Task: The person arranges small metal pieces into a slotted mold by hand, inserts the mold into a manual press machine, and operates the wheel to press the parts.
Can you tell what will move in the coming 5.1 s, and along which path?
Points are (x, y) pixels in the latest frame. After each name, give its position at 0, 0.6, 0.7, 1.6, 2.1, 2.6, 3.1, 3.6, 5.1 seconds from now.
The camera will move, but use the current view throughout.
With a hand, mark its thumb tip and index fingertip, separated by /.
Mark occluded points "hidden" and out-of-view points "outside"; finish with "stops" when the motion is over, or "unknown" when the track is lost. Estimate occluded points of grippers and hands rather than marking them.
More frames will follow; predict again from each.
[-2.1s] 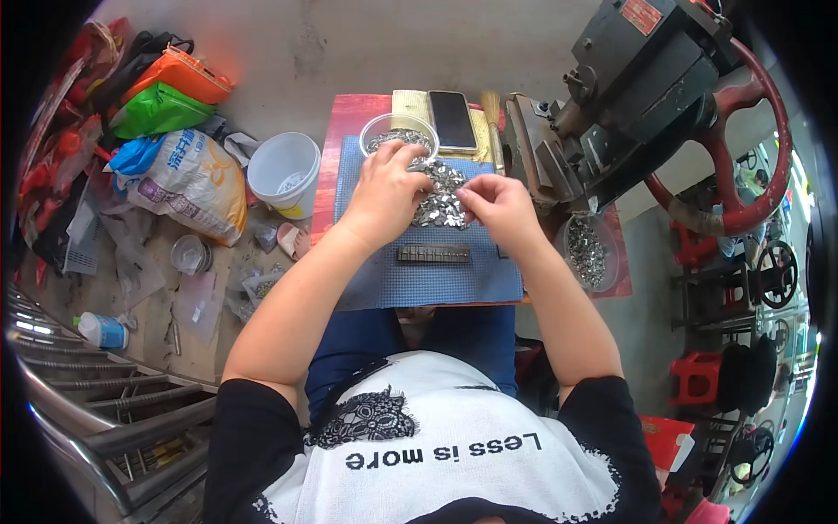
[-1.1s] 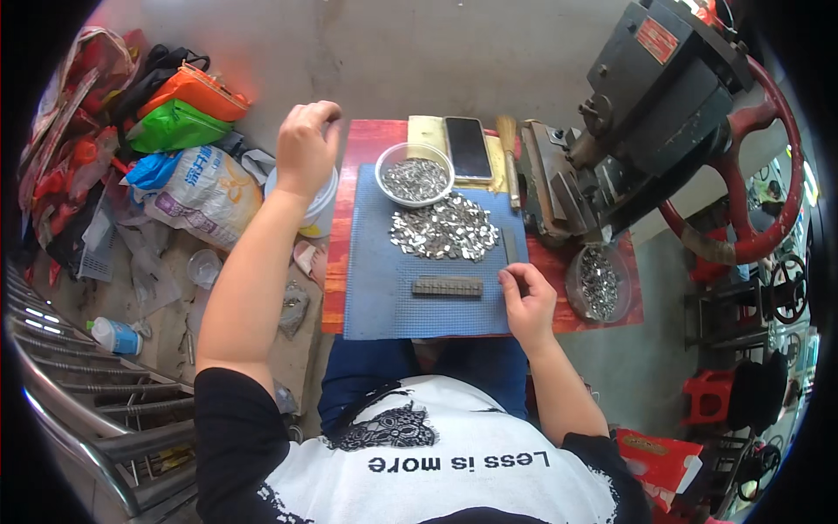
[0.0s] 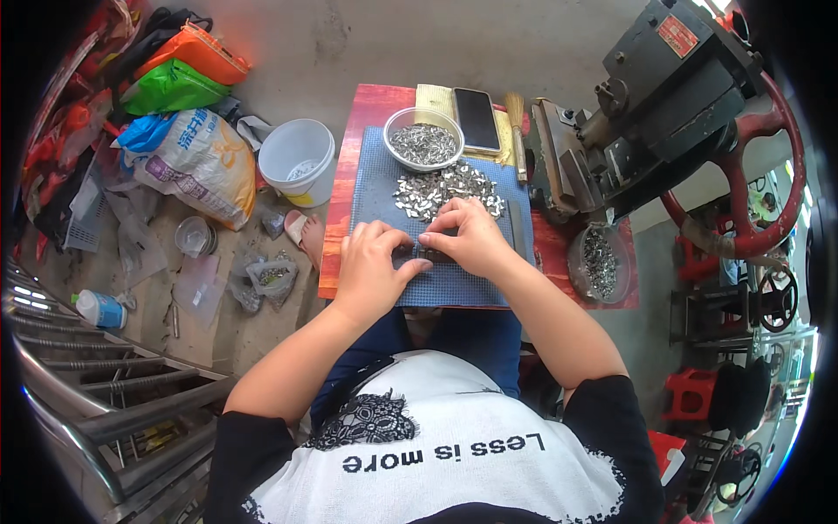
slotted metal mold bar: (429, 253) (431, 251) (432, 251) (438, 252) (446, 253) stops
right hand: (423, 243)/(430, 236) (432, 247)/(435, 239) (435, 248)/(438, 240) (452, 251)/(456, 242) (471, 254)/(474, 245) (479, 254)/(481, 245) (481, 253)/(486, 249) (476, 164)/(480, 171) (475, 172)/(479, 170)

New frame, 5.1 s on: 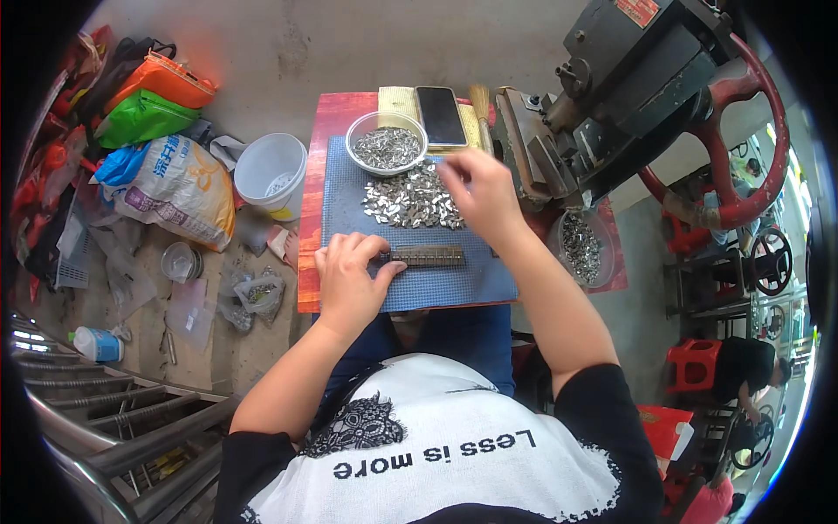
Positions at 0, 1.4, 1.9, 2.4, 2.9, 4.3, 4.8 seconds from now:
slotted metal mold bar: (424, 257) (417, 259) (510, 186) (546, 162) (552, 164) (545, 153) (549, 168)
flat metal cover strip: hidden (417, 254) (507, 181) (544, 157) (551, 161) (543, 152) (548, 166)
left hand: (401, 266)/(387, 254) (396, 257)/(385, 249) (483, 227)/(461, 152) (557, 201)/(526, 116) (559, 206)/(527, 115) (554, 186)/(521, 96) (554, 209)/(519, 113)
right hand: (441, 171)/(446, 169) (438, 269)/(435, 251) (520, 201)/(528, 187) (557, 170)/(564, 164) (574, 156)/(575, 160) (727, 199)/(737, 200) (710, 202)/(732, 219)

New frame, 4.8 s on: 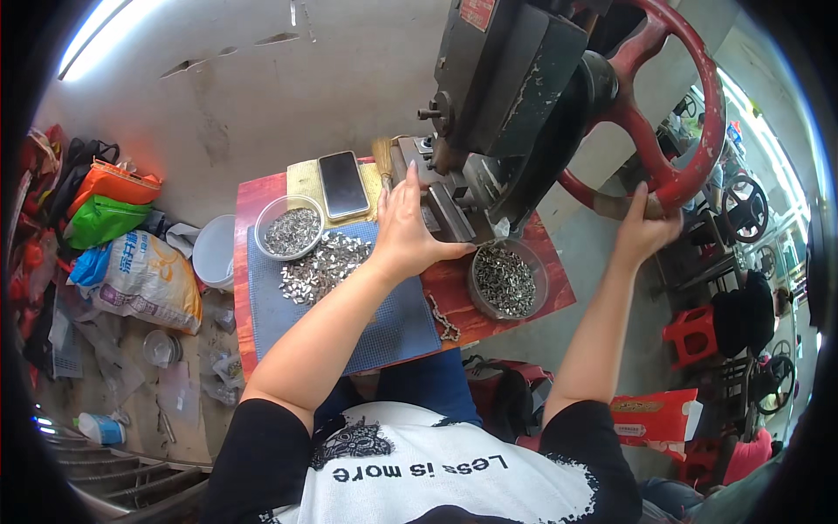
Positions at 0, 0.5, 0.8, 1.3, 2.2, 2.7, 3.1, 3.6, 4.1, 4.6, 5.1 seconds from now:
slotted metal mold bar: (449, 210) (450, 212) (455, 213) (497, 268) (368, 314) (355, 318) (358, 318) (359, 319) (357, 323) (342, 324) (348, 324)
flat metal cover strip: (450, 207) (451, 209) (454, 210) (516, 243) (403, 266) stops
clear plastic tub of dark metal parts: (507, 279) (507, 279) (507, 279) (507, 279) (507, 279) (507, 279) (505, 279) (505, 275) (491, 271) (486, 277) (486, 277)
left hand: (464, 249)/(407, 163) (465, 251)/(409, 162) (467, 249)/(417, 156) (498, 303)/(498, 204) (359, 272)/(358, 254) (326, 316)/(324, 308) (328, 320)/(326, 312) (346, 335)/(339, 305) (338, 331)/(336, 317) (325, 336)/(320, 323) (335, 340)/(326, 316)
right hand: (643, 186)/(673, 195) (480, 216)/(479, 201) (477, 215)/(481, 197) (513, 264)/(523, 253) (374, 329)/(376, 308) (491, 299)/(487, 289) (517, 268)/(515, 255) (477, 297)/(480, 293) (457, 293)/(464, 280) (379, 289)/(380, 283) (353, 278)/(356, 274)

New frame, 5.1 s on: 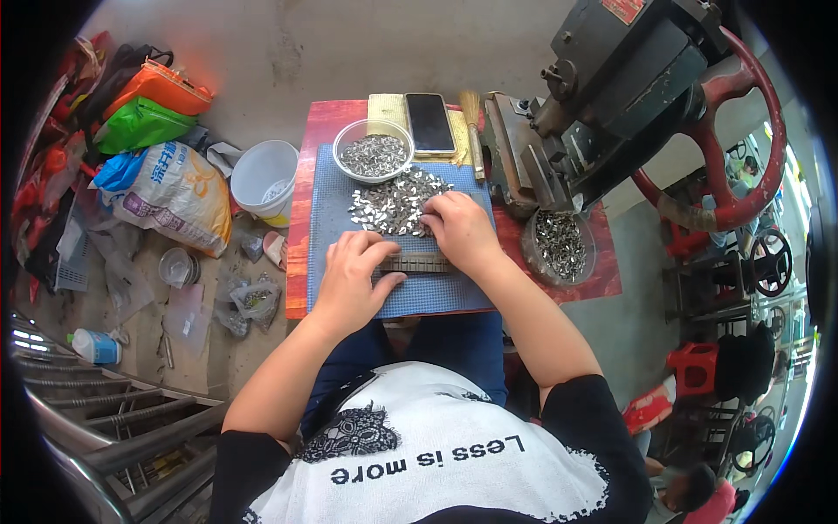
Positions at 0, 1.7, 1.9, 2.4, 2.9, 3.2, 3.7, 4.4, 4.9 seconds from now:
left hand: (396, 277)/(394, 249) (377, 266)/(376, 258) (377, 270)/(376, 263) (382, 246)/(382, 236) (382, 241)/(379, 234) (379, 240)/(378, 233) (380, 249)/(377, 241) (374, 248)/(374, 239) (384, 269)/(382, 259)
right hand: (426, 218)/(429, 214) (434, 251)/(434, 242) (441, 267)/(442, 257) (428, 246)/(430, 238) (431, 245)/(430, 236) (432, 267)/(432, 259) (431, 270)/(431, 261) (438, 228)/(439, 219) (442, 255)/(442, 245)

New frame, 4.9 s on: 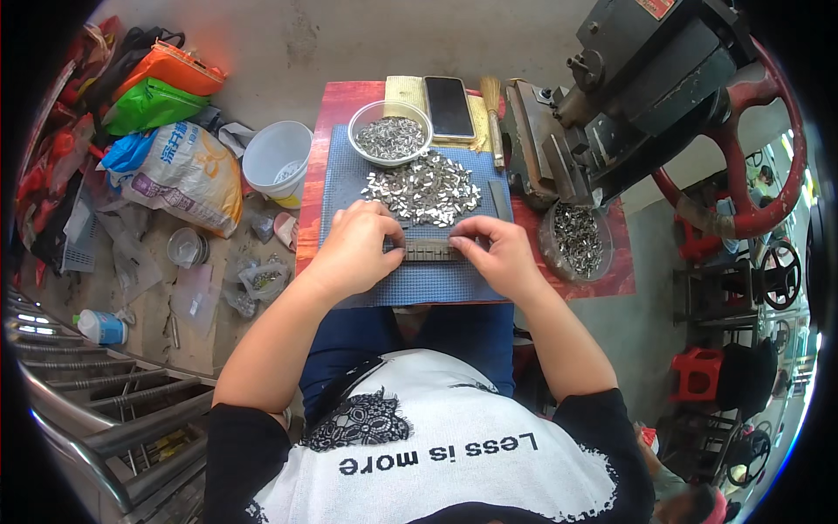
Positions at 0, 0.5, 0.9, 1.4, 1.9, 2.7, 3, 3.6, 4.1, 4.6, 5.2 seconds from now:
left hand: (397, 255)/(395, 244) (400, 229)/(399, 222) (395, 229)/(395, 222) (402, 223)/(396, 215) (413, 251)/(409, 242) (362, 218)/(366, 208) (356, 221)/(356, 212) (363, 222)/(360, 216) (381, 223)/(379, 217) (404, 257)/(398, 237) (371, 142)/(366, 128)
right hand: (457, 242)/(457, 232) (458, 248)/(457, 240) (446, 228)/(447, 220) (464, 252)/(462, 231) (435, 255)/(433, 239) (421, 225)/(419, 216) (419, 222)/(419, 215) (420, 247)/(419, 237) (452, 235)/(449, 226) (453, 249)/(465, 242) (438, 249)/(464, 250)

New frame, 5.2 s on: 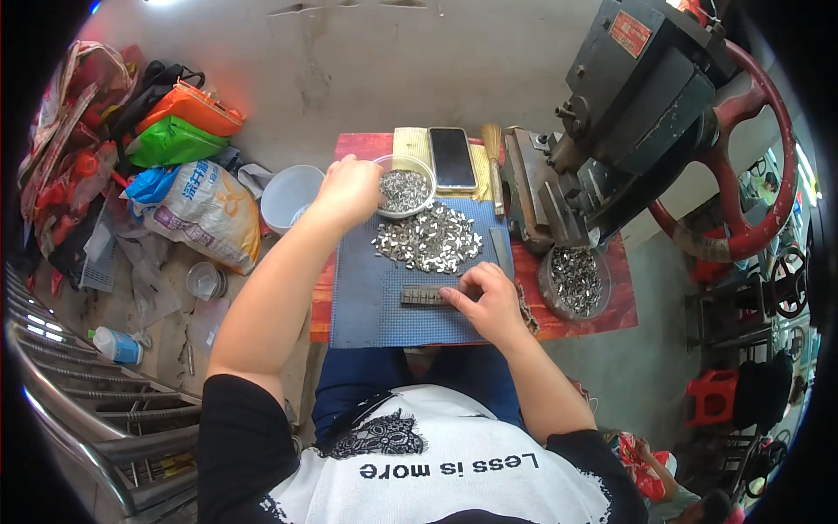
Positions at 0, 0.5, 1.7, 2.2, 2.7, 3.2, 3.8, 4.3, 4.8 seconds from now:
slotted metal mold bar: (435, 296) (437, 298) (437, 298) (437, 298) (437, 298) (413, 292) (422, 294) (433, 293) (435, 294)
left hand: (382, 195)/(377, 181) (409, 200)/(411, 186) (403, 188)/(409, 175) (403, 189)/(393, 180) (390, 208)/(384, 201) (414, 304)/(399, 286) (414, 302)/(400, 290) (395, 296)/(398, 284) (395, 296)/(396, 285)
right hand: (443, 294)/(468, 295) (452, 262)/(465, 264) (400, 170)/(411, 177) (401, 170)/(407, 174) (410, 207)/(413, 212) (411, 288)/(418, 278) (425, 290)/(429, 281) (444, 292)/(449, 281) (444, 293)/(455, 284)

